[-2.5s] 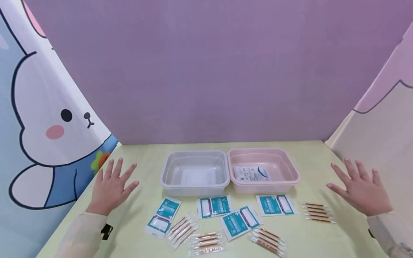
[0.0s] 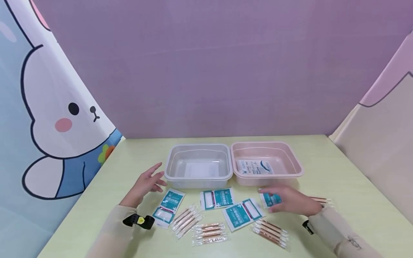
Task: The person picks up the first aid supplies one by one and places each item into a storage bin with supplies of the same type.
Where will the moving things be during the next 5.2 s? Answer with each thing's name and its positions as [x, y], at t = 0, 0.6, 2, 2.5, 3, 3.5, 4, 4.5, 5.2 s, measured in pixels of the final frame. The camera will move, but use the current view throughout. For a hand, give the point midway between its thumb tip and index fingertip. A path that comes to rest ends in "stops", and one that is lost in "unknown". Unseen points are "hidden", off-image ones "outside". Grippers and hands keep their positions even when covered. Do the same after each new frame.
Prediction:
teal and white dressing packet: [243, 214] [243, 214] [244, 210] [245, 210] [243, 209] [238, 205] [231, 197] [223, 188] [211, 169]
right hand: [262, 202] [246, 209] [244, 210] [242, 206] [240, 201] [235, 196] [228, 188] [221, 177] [209, 161]

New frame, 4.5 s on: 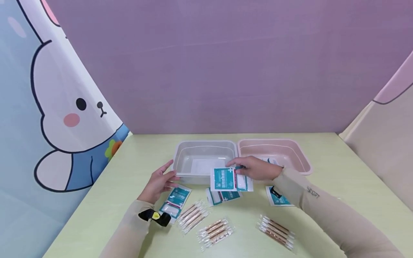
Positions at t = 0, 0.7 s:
teal and white dressing packet: [232, 180] [218, 162]
right hand: [229, 170] [217, 154]

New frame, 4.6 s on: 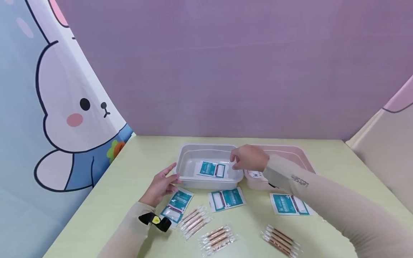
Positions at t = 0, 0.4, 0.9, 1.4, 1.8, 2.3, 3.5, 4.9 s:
teal and white dressing packet: [227, 199] [227, 199] [227, 199] [227, 199] [227, 199] [226, 200] [222, 197] [223, 167]
right hand: [230, 168] [232, 174] [233, 192] [231, 201] [231, 205] [232, 205] [230, 197] [232, 163]

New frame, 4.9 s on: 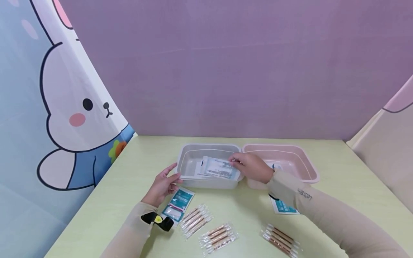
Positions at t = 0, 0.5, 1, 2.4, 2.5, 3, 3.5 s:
teal and white dressing packet: [219, 168] [216, 158] [206, 155] [206, 152] [206, 153] [205, 161] [206, 173]
right hand: [228, 165] [224, 156] [212, 152] [209, 150] [210, 151] [210, 156] [213, 162]

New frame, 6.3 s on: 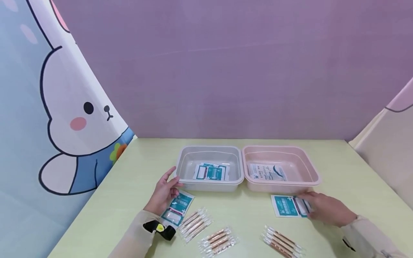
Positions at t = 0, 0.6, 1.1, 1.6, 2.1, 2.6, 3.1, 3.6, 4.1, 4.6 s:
teal and white dressing packet: [292, 206] [292, 207] [292, 208] [293, 209] [293, 216] [290, 213] [280, 200] [274, 191] [265, 188] [257, 184]
right hand: [302, 208] [300, 207] [299, 208] [302, 211] [302, 209] [297, 205] [292, 193] [287, 186] [278, 183] [270, 179]

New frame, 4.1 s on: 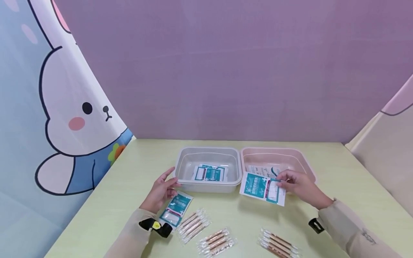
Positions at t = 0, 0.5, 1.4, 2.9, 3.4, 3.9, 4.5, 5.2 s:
teal and white dressing packet: [263, 188] [255, 185] [235, 172] [209, 159] [206, 161] [203, 159] [206, 163] [211, 164]
right hand: [276, 184] [268, 180] [246, 167] [218, 154] [214, 155] [213, 154] [214, 156] [216, 157]

